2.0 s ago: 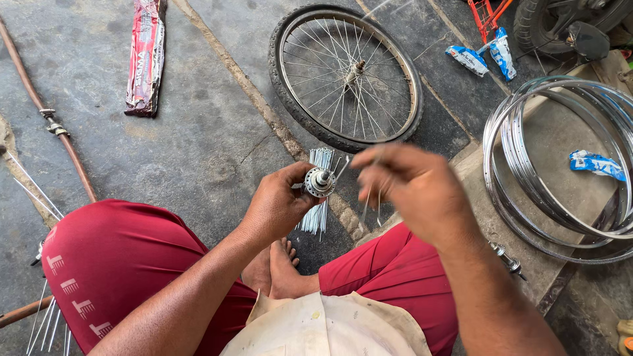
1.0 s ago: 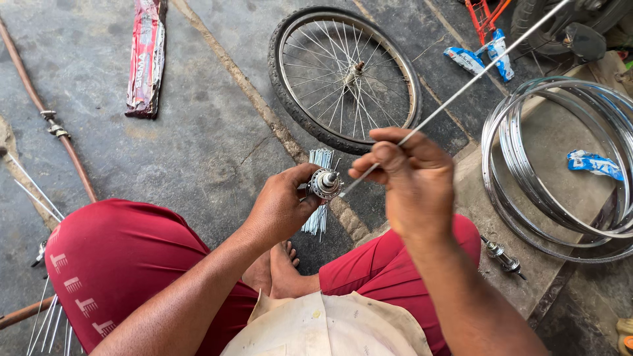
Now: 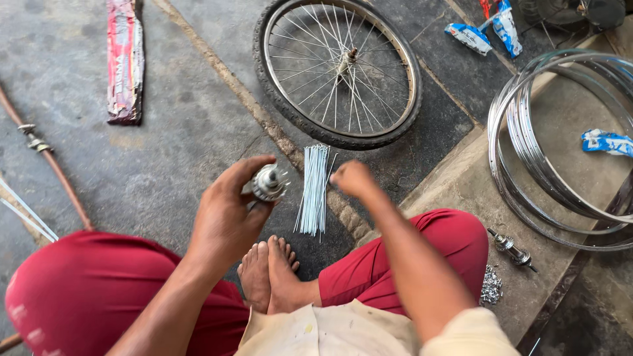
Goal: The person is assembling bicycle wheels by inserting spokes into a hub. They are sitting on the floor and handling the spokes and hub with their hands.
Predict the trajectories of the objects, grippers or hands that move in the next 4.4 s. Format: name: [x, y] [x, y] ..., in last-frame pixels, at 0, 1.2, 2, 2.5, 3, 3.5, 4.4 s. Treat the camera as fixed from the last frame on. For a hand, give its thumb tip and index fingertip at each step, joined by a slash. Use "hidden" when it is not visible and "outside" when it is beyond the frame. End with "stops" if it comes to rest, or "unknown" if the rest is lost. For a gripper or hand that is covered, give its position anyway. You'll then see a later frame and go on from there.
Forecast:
silver wheel hub: [268, 184] [268, 186] [283, 187] [286, 187] [289, 188] [289, 188] [291, 177]
small bunch of steel spokes: hidden [337, 201] [411, 127] [393, 123] [300, 188] [394, 107] [346, 172]
left hand: [273, 199]/[274, 158] [277, 194]/[266, 174] [302, 202]/[275, 183] [302, 205]/[276, 183] [306, 207]/[280, 184] [309, 211]/[277, 193] [291, 192]/[275, 184]
right hand: [328, 175]/[336, 174] [331, 192]/[328, 194] [382, 138]/[389, 127] [357, 140]/[365, 128] [323, 199]/[321, 187] [362, 125]/[369, 116] [341, 174]/[331, 166]

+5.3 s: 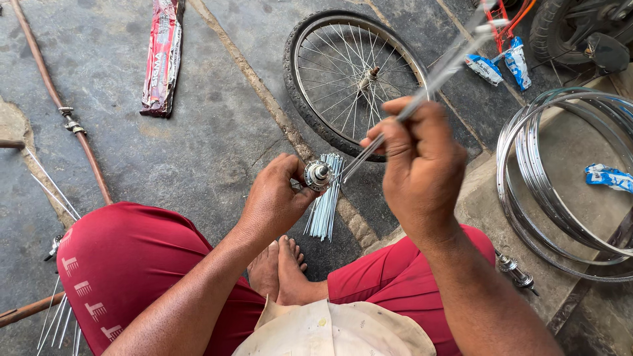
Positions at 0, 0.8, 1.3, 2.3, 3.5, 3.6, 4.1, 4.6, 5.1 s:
small bunch of steel spokes: [410, 109] [454, 110] [424, 111] [469, 96] [380, 145] [355, 182] hidden hidden hidden
left hand: [318, 189]/[302, 183] [320, 189]/[304, 183] [321, 189]/[306, 186] [321, 185]/[312, 184] [304, 182]/[301, 181] [299, 181]/[300, 170] [301, 181]/[298, 178] [285, 175]/[289, 168] [306, 171]/[315, 158]
right hand: [387, 117]/[387, 109] [438, 107]/[441, 109] [392, 119]/[398, 115] [459, 88]/[457, 94] [382, 145]/[375, 140] [355, 173]/[350, 175] [333, 174]/[336, 177] [323, 174]/[326, 165] [338, 181]/[346, 177]

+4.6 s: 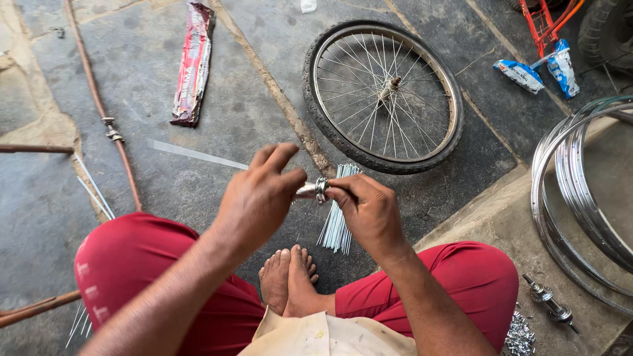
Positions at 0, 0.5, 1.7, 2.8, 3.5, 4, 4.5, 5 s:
silver wheel hub: [312, 190] [322, 201] [313, 171] [262, 65] [155, 233] [122, 238] hidden hidden
silver wheel hub with long axle: [550, 303] [550, 303] [550, 303] [550, 303] [550, 303] [550, 303] [550, 303] [535, 256]
single steel spoke: hidden hidden [438, 21] outside hidden hidden hidden hidden
left hand: [290, 188]/[293, 182] [305, 186]/[315, 174] [269, 168]/[276, 157] [242, 113]/[247, 109] [137, 281]/[146, 274] [133, 271]/[121, 268] [312, 257]/[304, 247] [344, 252]/[336, 238]
right hand: [327, 189]/[330, 180] [341, 197]/[350, 193] [361, 137]/[335, 131] [306, 35]/[292, 27] [238, 151]/[239, 133] [453, 216]/[451, 207] outside/[585, 347] [536, 268]/[540, 252]

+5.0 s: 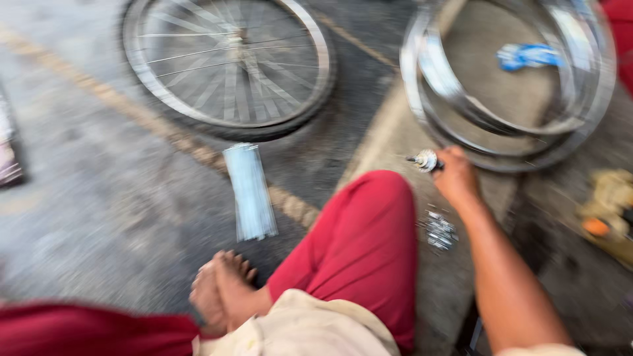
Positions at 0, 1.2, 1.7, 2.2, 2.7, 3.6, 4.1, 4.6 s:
silver wheel hub with long axle: [428, 161] [151, 211] [148, 207] [142, 196] [165, 197] [162, 194] [160, 200] [165, 200]
bunch of steel spokes: hidden hidden [277, 175] [245, 147] [209, 116] [192, 156] [165, 112] [139, 136]
left hand: [242, 251]/[234, 238] [169, 208]/[165, 193] [168, 202]/[155, 186] [173, 204]/[161, 189] [191, 204]/[186, 177] [193, 203]/[185, 178] [195, 206]/[182, 185] [198, 209]/[184, 182]
right hand: [435, 170]/[432, 154] [253, 187]/[261, 187] [276, 179]/[280, 172] [236, 154]/[229, 148] [175, 149]/[174, 134] [193, 177]/[190, 171] [147, 145]/[145, 133] [134, 165]/[137, 154]

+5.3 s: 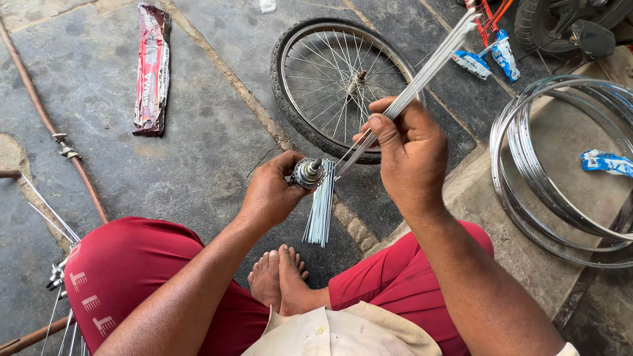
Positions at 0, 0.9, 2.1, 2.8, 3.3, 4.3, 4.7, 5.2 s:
silver wheel hub with long axle: [308, 173] [311, 181] [309, 183] [310, 181] [311, 178] [317, 174] stops
bunch of steel spokes: [401, 104] [407, 113] [404, 108] [343, 139] [401, 107] [328, 127] [417, 106] [411, 107]
left hand: [318, 187]/[309, 168] [323, 198]/[315, 166] [328, 204]/[306, 175] [330, 204]/[306, 175] [329, 200]/[300, 180] [325, 193]/[303, 177] [326, 191]/[315, 178] [324, 190]/[313, 178]
right hand: [374, 117]/[371, 109] [377, 126]/[377, 116] [374, 123]/[373, 117] [339, 174]/[346, 171] [368, 118]/[372, 114] [332, 153]/[347, 149] [391, 110]/[391, 110] [384, 110]/[386, 112]

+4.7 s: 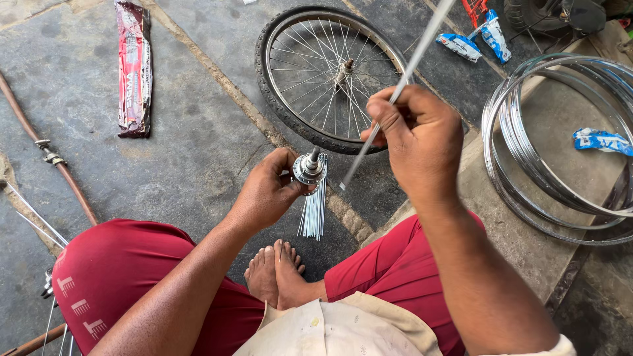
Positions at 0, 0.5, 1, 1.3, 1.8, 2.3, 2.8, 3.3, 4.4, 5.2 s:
silver wheel hub with long axle: [309, 168] [307, 168] [306, 166] [310, 169] [311, 170] [314, 168] [313, 169] [315, 169] [327, 165] hidden
bunch of steel spokes: [398, 94] [392, 95] [361, 179] [405, 91] [375, 89] [414, 91] [403, 87] [350, 92] hidden hidden
left hand: [314, 185]/[302, 172] [313, 184]/[301, 172] [309, 181]/[300, 169] [315, 186]/[304, 172] [314, 188]/[304, 173] [314, 184]/[306, 172] [313, 186]/[305, 174] [312, 185]/[304, 174] [317, 177]/[309, 168] [325, 164]/[306, 162]
right hand: [371, 99]/[372, 99] [364, 100]/[367, 102] [347, 179]/[354, 183] [397, 89]/[390, 96] [362, 100]/[359, 112] [393, 100]/[370, 97] [386, 100]/[365, 88] [323, 134]/[310, 117] [332, 158]/[335, 147] [339, 177]/[339, 155]

